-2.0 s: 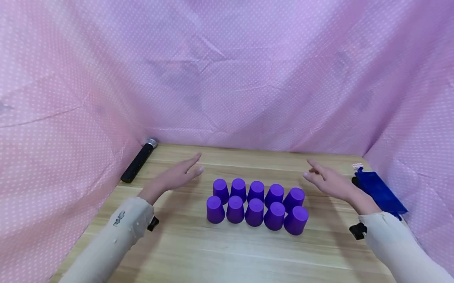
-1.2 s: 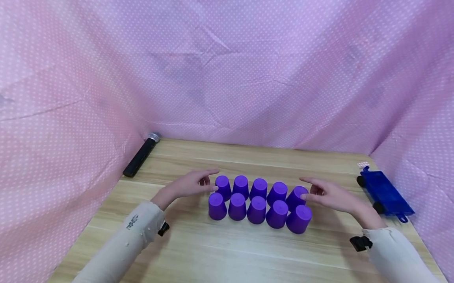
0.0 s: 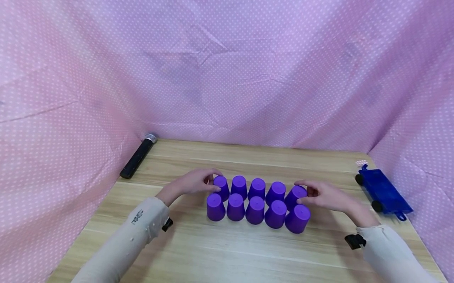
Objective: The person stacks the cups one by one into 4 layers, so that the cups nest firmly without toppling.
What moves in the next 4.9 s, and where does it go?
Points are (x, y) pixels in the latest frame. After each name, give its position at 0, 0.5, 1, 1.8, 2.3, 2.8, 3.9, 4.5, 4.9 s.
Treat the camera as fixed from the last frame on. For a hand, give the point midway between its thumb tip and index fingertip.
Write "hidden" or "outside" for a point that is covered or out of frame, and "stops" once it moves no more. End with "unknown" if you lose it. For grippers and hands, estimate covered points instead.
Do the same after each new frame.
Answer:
purple plastic cup: (221, 186) (223, 171) (245, 163) (257, 168) stops
purple plastic cup: (295, 197) (295, 196) (295, 196) (295, 196) (296, 196) (296, 196) (294, 176) (282, 168) (276, 169)
left hand: (219, 185) (223, 166) (248, 159) (257, 165) (258, 164) (248, 160) (237, 177) stops
right hand: (297, 194) (296, 195) (296, 196) (296, 196) (296, 196) (295, 196) (295, 173) (281, 165) (275, 166)

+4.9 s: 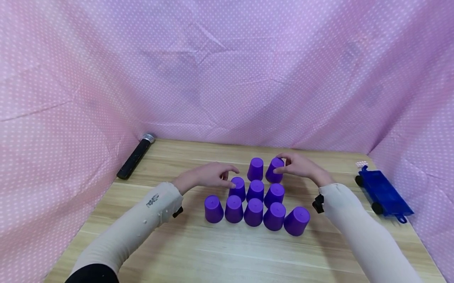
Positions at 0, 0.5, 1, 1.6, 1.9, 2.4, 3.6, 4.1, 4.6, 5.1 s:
purple plastic cup: (237, 188) (237, 188) (237, 188) (238, 188) (238, 188) (238, 187) (236, 176) (237, 171) stops
left hand: (236, 181) (236, 183) (236, 185) (237, 186) (237, 187) (237, 187) (234, 172) (236, 166) stops
right hand: (274, 167) (272, 167) (271, 168) (271, 169) (271, 169) (271, 169) (287, 168) (291, 179) (278, 187) (275, 191)

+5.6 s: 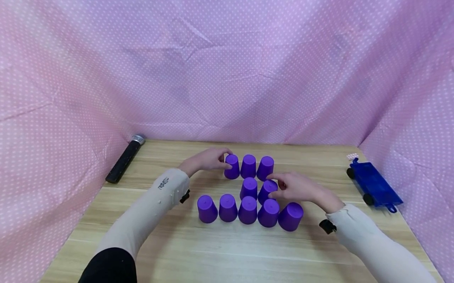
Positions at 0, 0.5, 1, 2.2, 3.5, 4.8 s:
purple plastic cup: (267, 191) (268, 190) (268, 191) (270, 189) (284, 174) (283, 172)
left hand: (231, 162) (231, 162) (229, 158) (244, 183) (248, 186) (250, 186)
right hand: (266, 189) (266, 189) (266, 191) (269, 189) (284, 171) (283, 168)

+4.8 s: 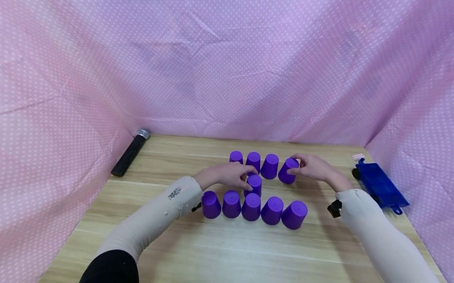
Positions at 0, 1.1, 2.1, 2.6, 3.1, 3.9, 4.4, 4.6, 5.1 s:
purple plastic cup: (253, 185) (248, 182) (223, 171) (215, 165) (214, 163) (217, 164) stops
left hand: (254, 184) (249, 177) (222, 167) (213, 161) (213, 158) (215, 160) stops
right hand: (289, 166) (287, 166) (287, 166) (288, 165) (289, 166) (310, 166) (305, 198) (300, 203) (296, 209)

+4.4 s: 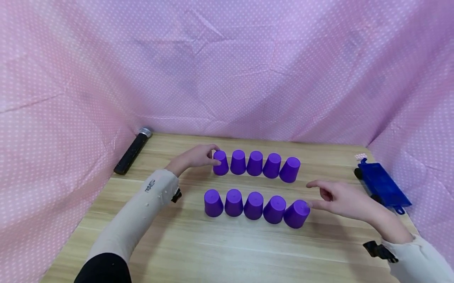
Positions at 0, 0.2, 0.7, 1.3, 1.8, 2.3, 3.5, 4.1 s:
purple plastic cup: (221, 163) (221, 163) (221, 163) (222, 163) (218, 156) (239, 140) (248, 146) (247, 146)
left hand: (219, 159) (219, 159) (219, 159) (220, 159) (217, 151) (238, 135) (248, 141) (248, 141)
right hand: (307, 197) (303, 202) (299, 208) (297, 213) stops

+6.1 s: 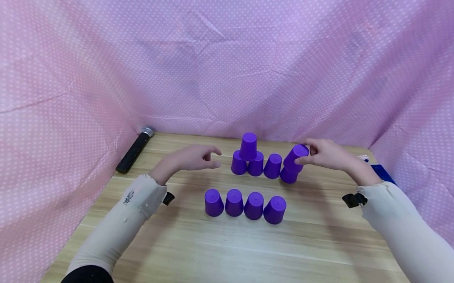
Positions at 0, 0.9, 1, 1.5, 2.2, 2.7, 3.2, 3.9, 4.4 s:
purple plastic cup: (295, 159) (290, 151) stops
purple plastic cup: (214, 202) (214, 202) (214, 202) (214, 202) (214, 202) (214, 203) (214, 203) (212, 201) (217, 181)
left hand: (219, 161) (211, 190) (211, 192) (212, 195) (212, 202) (211, 203) (211, 203) (209, 199) (213, 179)
right hand: (295, 153) (290, 147) (290, 147) (290, 147) (290, 147) (291, 147) (292, 146) (302, 142) (305, 163)

